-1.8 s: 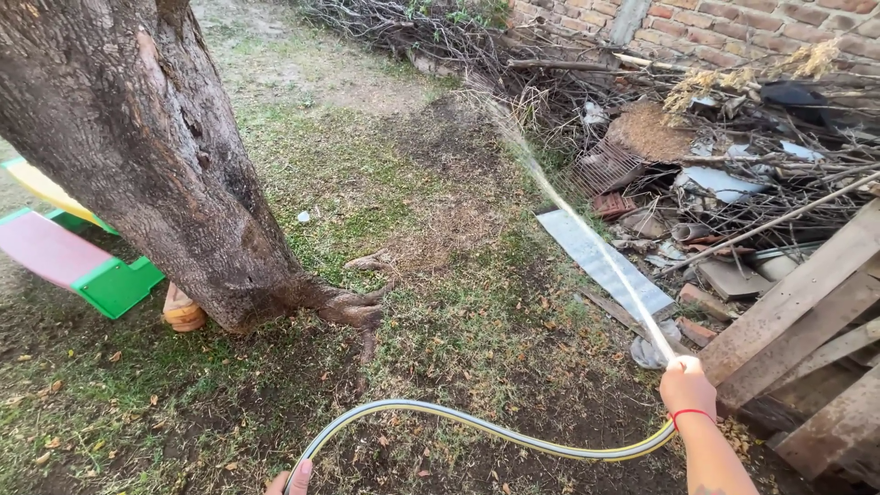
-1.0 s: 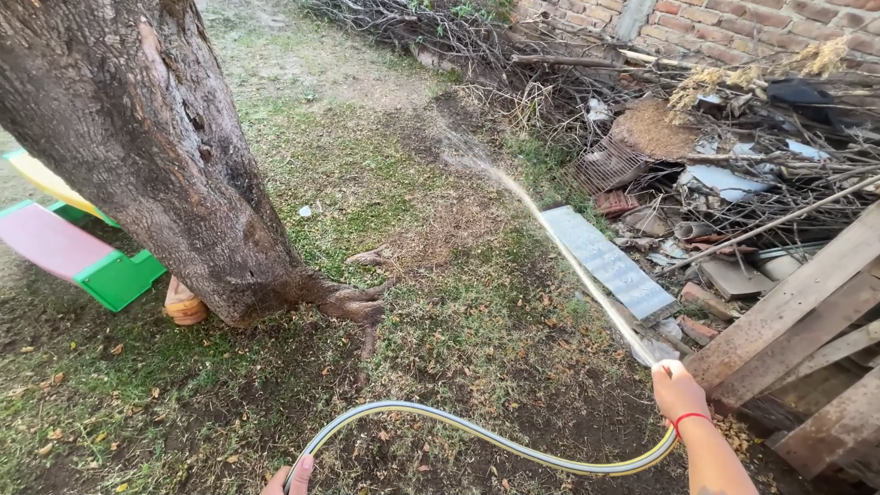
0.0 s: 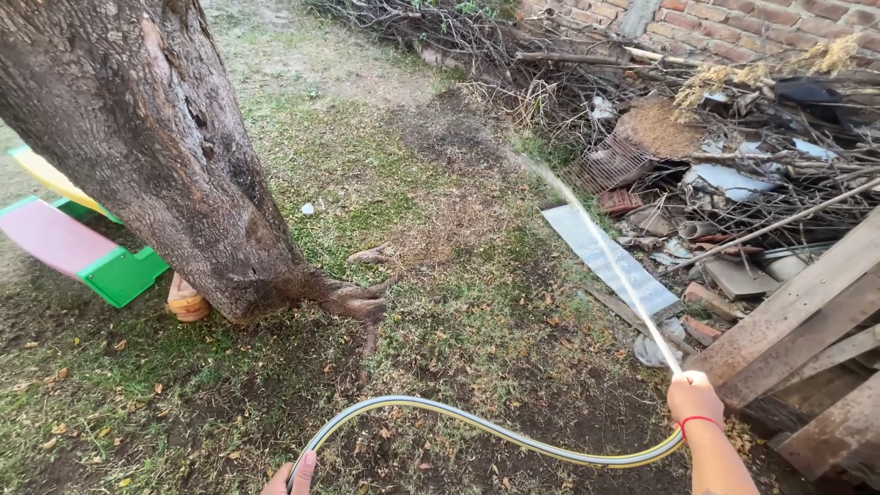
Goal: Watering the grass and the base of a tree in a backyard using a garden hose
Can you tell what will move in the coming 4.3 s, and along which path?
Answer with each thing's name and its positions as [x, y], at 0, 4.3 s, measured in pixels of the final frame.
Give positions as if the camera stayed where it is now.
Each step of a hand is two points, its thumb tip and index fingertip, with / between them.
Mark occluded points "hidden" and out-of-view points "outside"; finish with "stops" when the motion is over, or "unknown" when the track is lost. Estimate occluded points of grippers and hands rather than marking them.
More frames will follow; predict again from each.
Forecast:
striped garden hose: [488, 426] [466, 419]
right hand: [685, 379]/[678, 380] [612, 316]/[612, 319]

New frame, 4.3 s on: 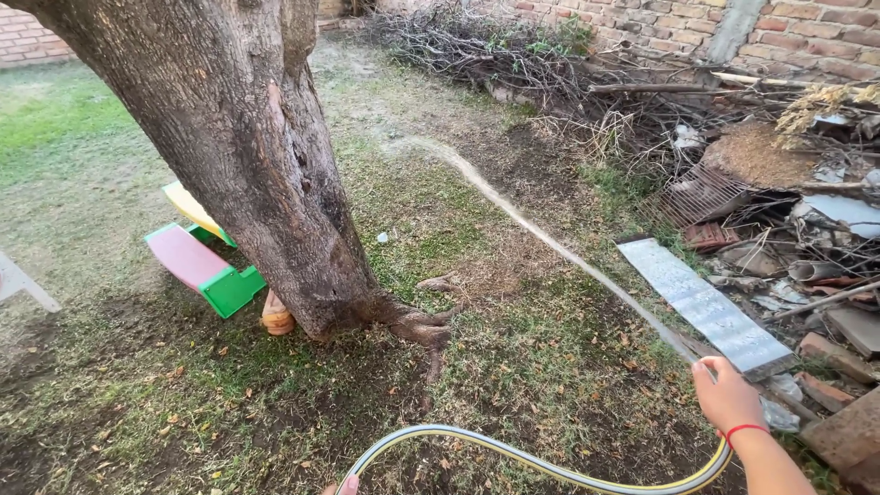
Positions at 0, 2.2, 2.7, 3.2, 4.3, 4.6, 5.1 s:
striped garden hose: [529, 459] [550, 479] [526, 476] outside outside outside outside
right hand: [699, 364]/[699, 368] [724, 388]/[712, 385] [683, 378]/[678, 384] [565, 364]/[565, 372] [369, 343]/[369, 342] [376, 335]/[378, 336] [408, 320]/[410, 327]

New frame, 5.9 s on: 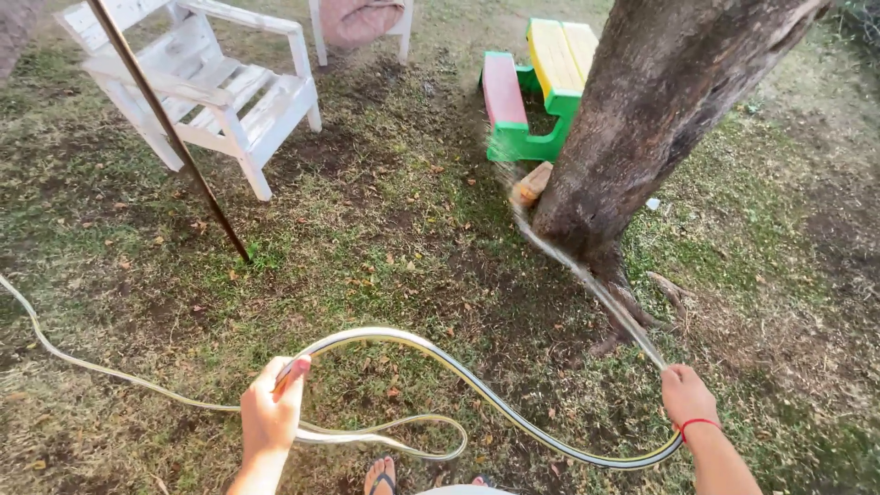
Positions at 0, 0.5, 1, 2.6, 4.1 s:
striped garden hose: [474, 382] [415, 389] [420, 387] outside outside
left hand: [305, 363]/[307, 381] [230, 364]/[236, 388] [217, 412]/[229, 420] unknown
right hand: [671, 374]/[662, 376] [588, 354]/[585, 356] [612, 333]/[609, 334] outside outside

